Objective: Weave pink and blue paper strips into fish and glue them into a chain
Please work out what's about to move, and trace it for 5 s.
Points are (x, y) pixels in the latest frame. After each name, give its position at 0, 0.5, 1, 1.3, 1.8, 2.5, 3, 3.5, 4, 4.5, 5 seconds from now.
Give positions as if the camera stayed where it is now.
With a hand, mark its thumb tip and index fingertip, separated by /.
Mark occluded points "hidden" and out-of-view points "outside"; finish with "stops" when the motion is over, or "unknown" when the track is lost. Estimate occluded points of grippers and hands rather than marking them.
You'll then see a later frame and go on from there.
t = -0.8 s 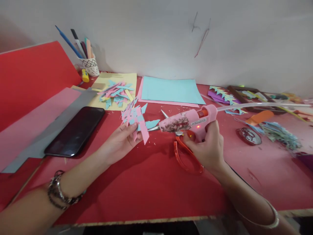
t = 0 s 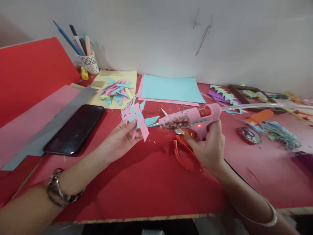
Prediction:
pink hot glue gun: (195, 119) (194, 120) (193, 121) (192, 121) (193, 120) (192, 121) (207, 121) (204, 138) (202, 143) stops
left hand: (139, 120)/(135, 123) (137, 119)/(134, 126) (139, 118)/(135, 127) (139, 118)/(134, 127) (140, 117)/(135, 128) (140, 119)/(135, 129) (138, 118)/(135, 118) (138, 118)/(133, 123) (139, 122)/(135, 124) (140, 121)/(135, 125) (142, 120)/(134, 130)
right hand: (186, 128)/(201, 129) (185, 129)/(197, 127) (185, 129)/(198, 129) (184, 130)/(196, 127) (184, 129)/(198, 127) (184, 131)/(196, 130) (185, 130)/(194, 137) (187, 135)/(200, 146) (190, 136)/(197, 145) stops

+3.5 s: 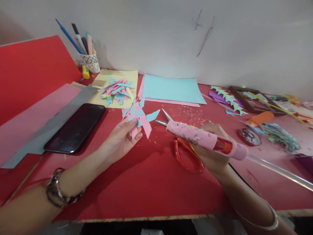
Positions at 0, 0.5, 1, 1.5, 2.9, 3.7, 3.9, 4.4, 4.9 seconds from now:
pink hot glue gun: (205, 139) (203, 144) (204, 145) (203, 145) (209, 144) (207, 144) (204, 144) (204, 146) (208, 149)
left hand: (140, 118)/(135, 122) (140, 122)/(136, 124) (142, 121)/(137, 124) (144, 120)/(136, 129) (142, 121)/(134, 130) (142, 121)/(133, 131) (143, 122)/(134, 132) (143, 122)/(134, 134) (140, 120)/(138, 127)
right hand: (188, 136)/(201, 147) (191, 136)/(198, 146) (191, 137)/(199, 148) (192, 138)/(197, 148) (195, 139)/(207, 150) (195, 139)/(199, 147) (195, 138)/(197, 145) (192, 139)/(196, 144) (194, 141)/(198, 145)

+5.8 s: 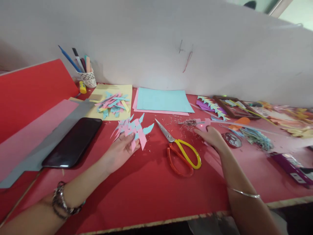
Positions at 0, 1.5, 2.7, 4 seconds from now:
pink and blue paper fish chain: (131, 129) (81, 110) (117, 127) (118, 126)
single pink and blue woven paper fish: hidden (130, 122) (155, 133) (152, 135)
left hand: (141, 133)/(132, 136) (99, 114)/(94, 115) (130, 130)/(126, 133) (132, 131)/(125, 133)
right hand: (194, 130)/(200, 134) (135, 124)/(131, 123) (156, 131)/(160, 140) (154, 133)/(157, 143)

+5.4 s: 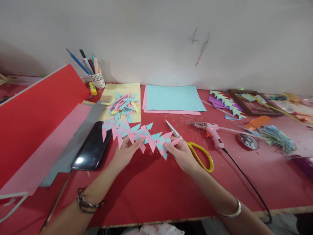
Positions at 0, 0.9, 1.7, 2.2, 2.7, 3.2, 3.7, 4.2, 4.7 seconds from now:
pink and blue paper fish chain: (131, 133) (131, 132) (132, 132) (131, 132) (131, 131) (135, 133) (139, 131) (147, 136) (146, 134)
single pink and blue woven paper fish: (164, 143) (165, 143) (164, 143) (163, 143) (160, 148) (161, 157) (161, 165) (150, 166) (149, 165)
left hand: (143, 138)/(139, 137) (144, 138)/(139, 139) (144, 138)/(141, 137) (143, 137)/(140, 136) (140, 135)/(139, 135) (144, 141)/(142, 143) (149, 147)/(144, 148) (144, 141)/(137, 144) (143, 155)/(145, 146)
right hand: (164, 143)/(160, 146) (162, 144)/(163, 148) (162, 142)/(164, 145) (165, 142)/(168, 143) (166, 142)/(167, 143) (164, 147)/(165, 147) (161, 153)/(164, 154) (164, 146)/(162, 141) (157, 161)/(149, 158)

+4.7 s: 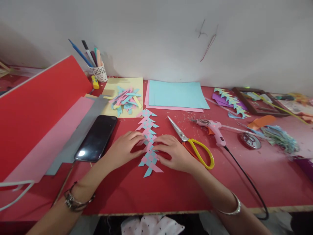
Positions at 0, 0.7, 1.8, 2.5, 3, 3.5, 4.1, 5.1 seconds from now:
pink and blue paper fish chain: (148, 129) (148, 129) (147, 129) (148, 131) (148, 132) (152, 133) (155, 131) (164, 130)
single pink and blue woven paper fish: (151, 160) (151, 160) (150, 159) (151, 160) (150, 158) (147, 157) (149, 163) (154, 173)
left hand: (145, 150)/(146, 141) (145, 152)/(148, 142) (146, 151)/(143, 150) (146, 150)/(142, 154) (147, 131)/(140, 126) (153, 126)/(149, 129) (155, 127)/(153, 128) (165, 140)/(155, 137)
right hand: (158, 156)/(151, 152) (156, 157)/(149, 155) (152, 168)/(148, 154) (163, 145)/(162, 146) (173, 140)/(171, 145) (174, 139)/(171, 144) (177, 137)/(174, 137) (164, 148)/(163, 148)

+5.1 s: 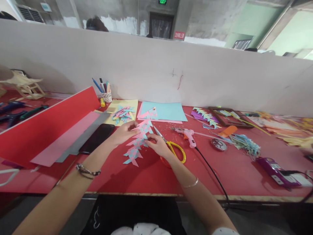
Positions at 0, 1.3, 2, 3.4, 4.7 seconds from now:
pink and blue paper fish chain: (144, 128) (123, 126) (130, 135) stops
single pink and blue woven paper fish: (134, 153) (147, 149) (145, 156) (144, 153) (144, 152)
left hand: (141, 130)/(136, 130) (122, 128)/(117, 130) (124, 154)/(128, 151) (136, 160)/(140, 150) (138, 145)/(142, 141)
right hand: (143, 140)/(144, 142) (147, 147)/(148, 148) (147, 153)/(149, 147) (147, 150)/(145, 150) (146, 150)/(145, 149)

